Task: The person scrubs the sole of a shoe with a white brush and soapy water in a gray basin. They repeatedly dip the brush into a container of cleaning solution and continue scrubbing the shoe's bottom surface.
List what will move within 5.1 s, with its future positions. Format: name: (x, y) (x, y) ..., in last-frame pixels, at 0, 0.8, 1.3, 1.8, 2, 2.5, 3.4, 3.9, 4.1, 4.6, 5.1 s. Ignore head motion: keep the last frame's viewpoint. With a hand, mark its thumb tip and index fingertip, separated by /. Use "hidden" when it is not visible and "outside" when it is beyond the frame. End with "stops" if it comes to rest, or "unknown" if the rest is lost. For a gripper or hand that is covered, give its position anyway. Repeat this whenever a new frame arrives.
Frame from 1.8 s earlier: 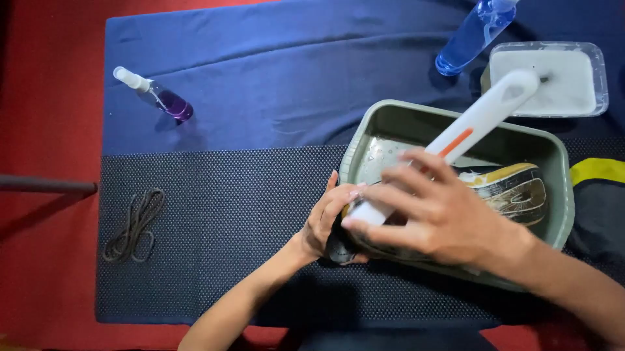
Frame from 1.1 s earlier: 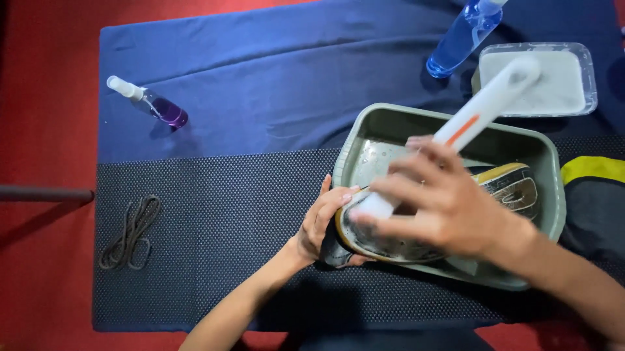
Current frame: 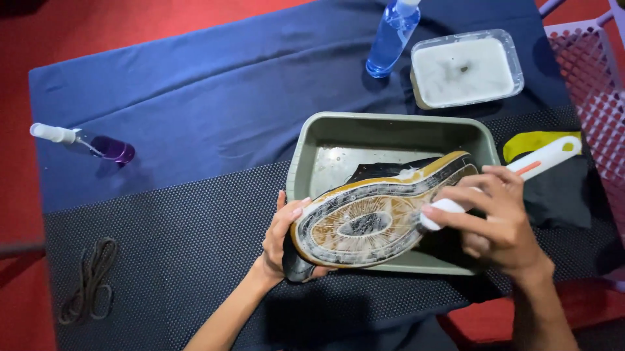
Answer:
black sneaker with tan sole: (386, 213) (383, 213) (383, 212) (384, 213) (385, 213) (385, 214) (386, 193) (387, 192) (387, 193) (388, 194) (343, 224)
white brush with orange stripe: (501, 179) (529, 168) (511, 168) (520, 197) (535, 217) (543, 208) (532, 154) (516, 180) (515, 181) (515, 169) (515, 169)
gray plastic basin: (394, 192) (394, 192) (394, 192) (394, 192) (394, 192) (394, 192) (394, 192) (394, 192) (394, 192) (397, 193) (353, 212)
left hand: (326, 272)/(298, 213) (328, 272)/(298, 214) (329, 273)/(298, 214) (326, 275)/(297, 214) (328, 273)/(296, 214) (328, 269)/(297, 214) (324, 240)/(289, 178) (323, 239)/(288, 177) (322, 239)/(289, 179) (321, 242)/(289, 179) (284, 291)/(246, 226)
right hand: (463, 216)/(427, 212) (469, 194)/(434, 182) (461, 195)/(424, 180) (506, 193)/(513, 157) (534, 210)/(527, 158) (525, 210)/(537, 149) (524, 147)/(547, 106) (505, 181)/(521, 152) (497, 186)/(505, 177) (518, 172)/(496, 168) (449, 184)/(449, 172)

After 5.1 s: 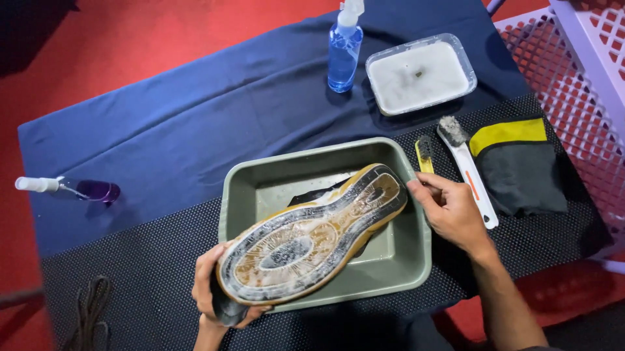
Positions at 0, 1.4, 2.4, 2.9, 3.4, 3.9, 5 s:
white brush with orange stripe: (468, 173) (468, 173) (468, 173) (468, 173) (458, 169) (456, 174) (444, 150)
blue spray bottle: (344, 54) (488, 208) (346, 64) (352, 64) stops
left hand: (259, 310)/(218, 251) (256, 310)/(224, 249) (254, 310)/(224, 249) (254, 307)/(226, 249) (256, 306)/(227, 248) (254, 307)/(226, 249) (264, 303)/(233, 251)
right hand: (412, 187)/(413, 175) (437, 221)/(416, 204) (315, 43)/(322, 15) (452, 175)/(482, 133) (456, 174)/(445, 149) (451, 199)/(409, 182) (429, 200)/(395, 194)

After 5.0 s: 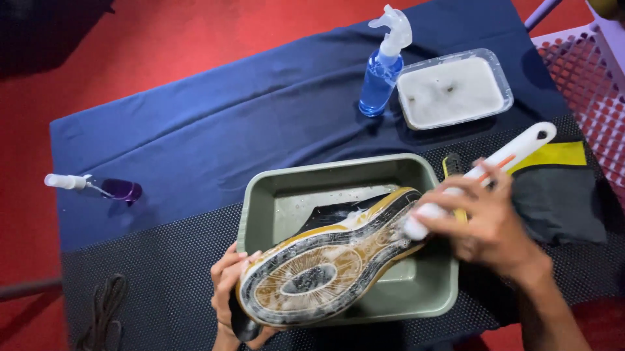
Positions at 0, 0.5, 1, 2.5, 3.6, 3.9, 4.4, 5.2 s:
black sneaker with tan sole: (332, 261) (323, 273) stops
white brush with orange stripe: (478, 178) (462, 169) (466, 153) (436, 179) (440, 184) (451, 178) (423, 190) (427, 191)
left hand: (278, 324)/(249, 267) (245, 304)/(238, 290) (275, 338)/(239, 288) outside/(239, 287) (276, 345)/(241, 290) (276, 341)/(241, 291) outside/(240, 292) (274, 350)/(240, 291)
right hand: (455, 227)/(421, 219) (441, 224)/(408, 219) (447, 203)/(403, 191) (401, 230)/(369, 228) (409, 241)/(372, 229) (418, 221)/(386, 218) (410, 230)/(359, 241) (393, 234)/(359, 237)

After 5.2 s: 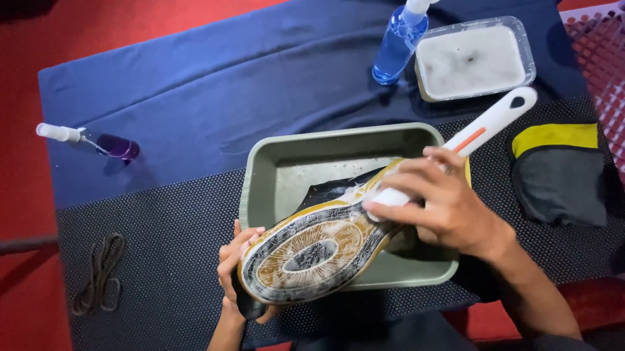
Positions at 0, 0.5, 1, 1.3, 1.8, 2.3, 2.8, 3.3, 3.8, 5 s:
white brush with orange stripe: (451, 154) (466, 143) (471, 136) (472, 140) (480, 133) (476, 143) (484, 137) (488, 129) (486, 124) (490, 129)
left hand: (276, 308)/(244, 251) (269, 324)/(244, 248) (275, 315)/(245, 250) (279, 307)/(246, 251) (276, 318)/(245, 249) (277, 311)/(245, 251) (278, 311)/(245, 250) (280, 309)/(245, 250) (277, 312)/(245, 251) (281, 308)/(246, 251)
right hand: (404, 201)/(368, 203) (415, 209)/(388, 189) (439, 183)/(398, 176) (439, 186)/(393, 177) (437, 185)/(400, 172) (437, 191)/(385, 185) (430, 180)/(394, 173) (441, 175)/(401, 146) (441, 170)/(401, 144) (443, 167)/(402, 158)

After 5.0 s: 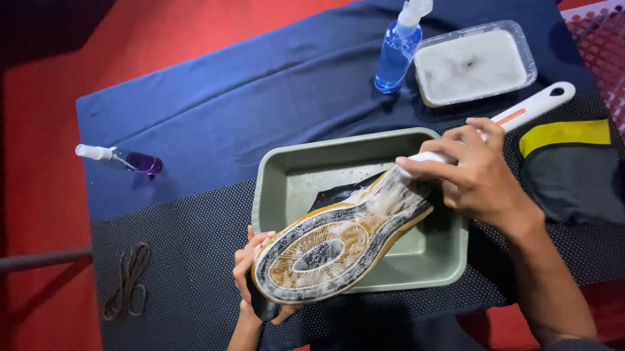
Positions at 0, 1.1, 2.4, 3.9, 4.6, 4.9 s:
white brush with orange stripe: (486, 130) (460, 148) (467, 149) (533, 163) (492, 177) (497, 162)
right hand: (444, 168)/(402, 161) (415, 205)/(382, 194) (409, 197)/(383, 194) (470, 199)/(426, 190) (444, 214)/(400, 220) (451, 202)/(410, 203)

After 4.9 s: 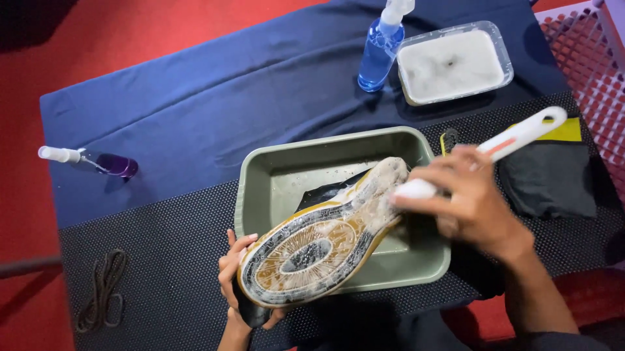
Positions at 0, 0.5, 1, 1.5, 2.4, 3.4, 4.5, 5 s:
white brush with orange stripe: (478, 157) (461, 153) (455, 152) (462, 143) (448, 143) (468, 129) (463, 124) (449, 135)
right hand: (435, 197)/(396, 200) (419, 198)/(377, 199) (418, 193)/(373, 196) (427, 197)/(381, 186) (405, 213)/(369, 196) (424, 170)/(384, 153) (400, 169)/(377, 152) (407, 175)/(364, 180)

